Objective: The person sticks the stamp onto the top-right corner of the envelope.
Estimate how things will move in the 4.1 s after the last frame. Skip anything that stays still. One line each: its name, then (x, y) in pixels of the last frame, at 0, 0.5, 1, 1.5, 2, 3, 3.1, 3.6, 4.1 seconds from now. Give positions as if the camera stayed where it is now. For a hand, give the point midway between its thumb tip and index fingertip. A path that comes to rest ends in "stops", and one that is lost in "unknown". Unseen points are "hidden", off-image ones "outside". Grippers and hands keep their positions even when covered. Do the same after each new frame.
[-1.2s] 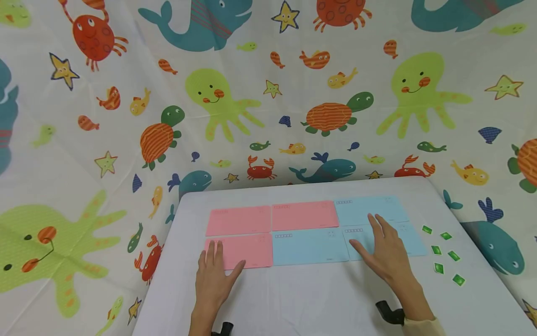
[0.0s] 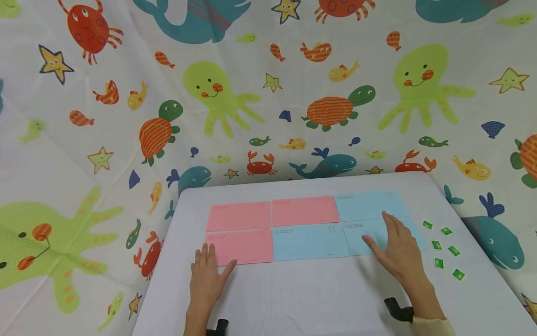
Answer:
left hand: (217, 255) (211, 258) (207, 259) (206, 262) (207, 263) (203, 264) stops
right hand: (372, 227) (377, 227) (382, 227) (385, 227) (390, 229) (411, 236) (412, 236) (427, 237) (444, 242)

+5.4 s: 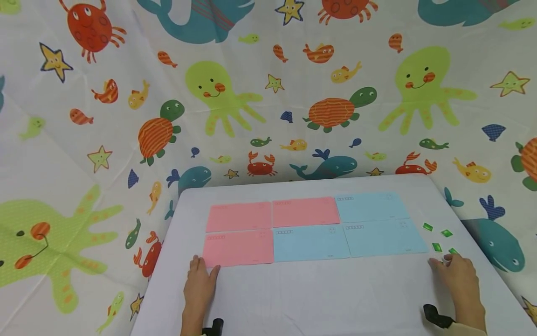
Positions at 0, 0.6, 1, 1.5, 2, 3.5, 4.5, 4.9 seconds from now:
small green postage stamp: hidden hidden (439, 265) (439, 265) (438, 263) (418, 240) (404, 234) (396, 231)
right hand: (439, 265) (436, 268) (441, 271) (442, 268) (442, 264) (421, 239) (406, 235) (399, 231)

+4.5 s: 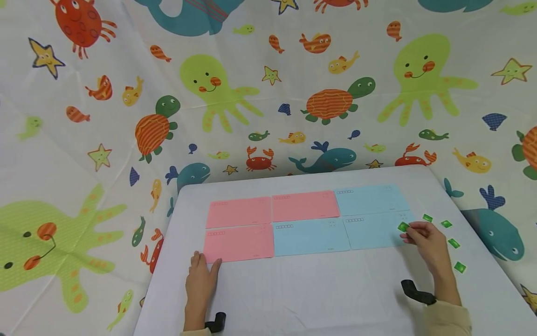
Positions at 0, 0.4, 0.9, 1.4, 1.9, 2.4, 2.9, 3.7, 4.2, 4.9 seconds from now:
small green postage stamp: (404, 227) (396, 224) (384, 221) (374, 217) (363, 214) (357, 213) (345, 215) (326, 215) (318, 214) (302, 213)
right hand: (406, 228) (399, 224) (386, 219) (374, 216) (362, 215) (356, 215) (344, 215) (326, 214) (317, 214) (301, 214)

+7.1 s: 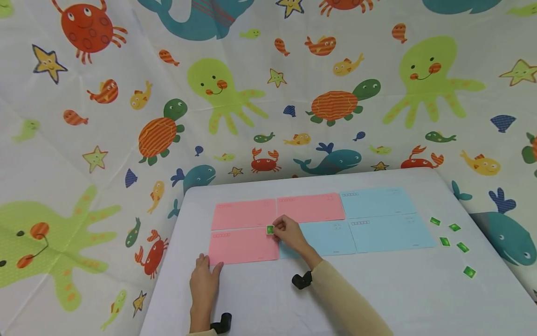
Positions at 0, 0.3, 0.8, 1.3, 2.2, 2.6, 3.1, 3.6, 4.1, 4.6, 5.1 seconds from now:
right hand: (268, 229) (264, 228) (262, 230) (260, 230) (260, 232) (259, 232) (258, 232) (259, 233) (260, 233) (261, 230) (267, 228)

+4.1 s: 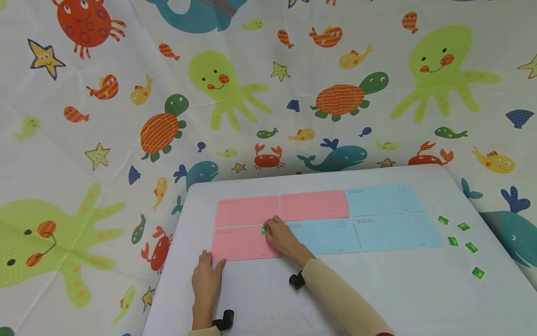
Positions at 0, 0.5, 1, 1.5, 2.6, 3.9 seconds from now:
left hand: (211, 259) (210, 259) (210, 259) (210, 260) (244, 251) (281, 251)
right hand: (261, 232) (261, 229) (267, 227) (281, 228) (305, 232) (328, 241)

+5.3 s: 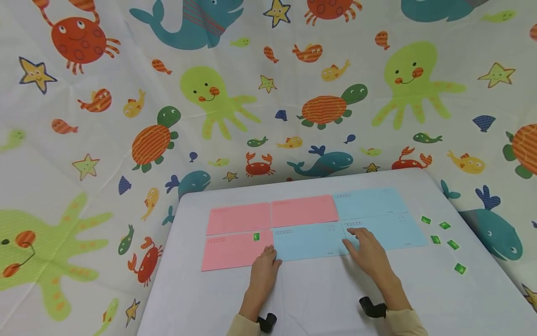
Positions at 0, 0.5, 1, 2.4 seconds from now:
right hand: (343, 237) (358, 235) (375, 237) (429, 241)

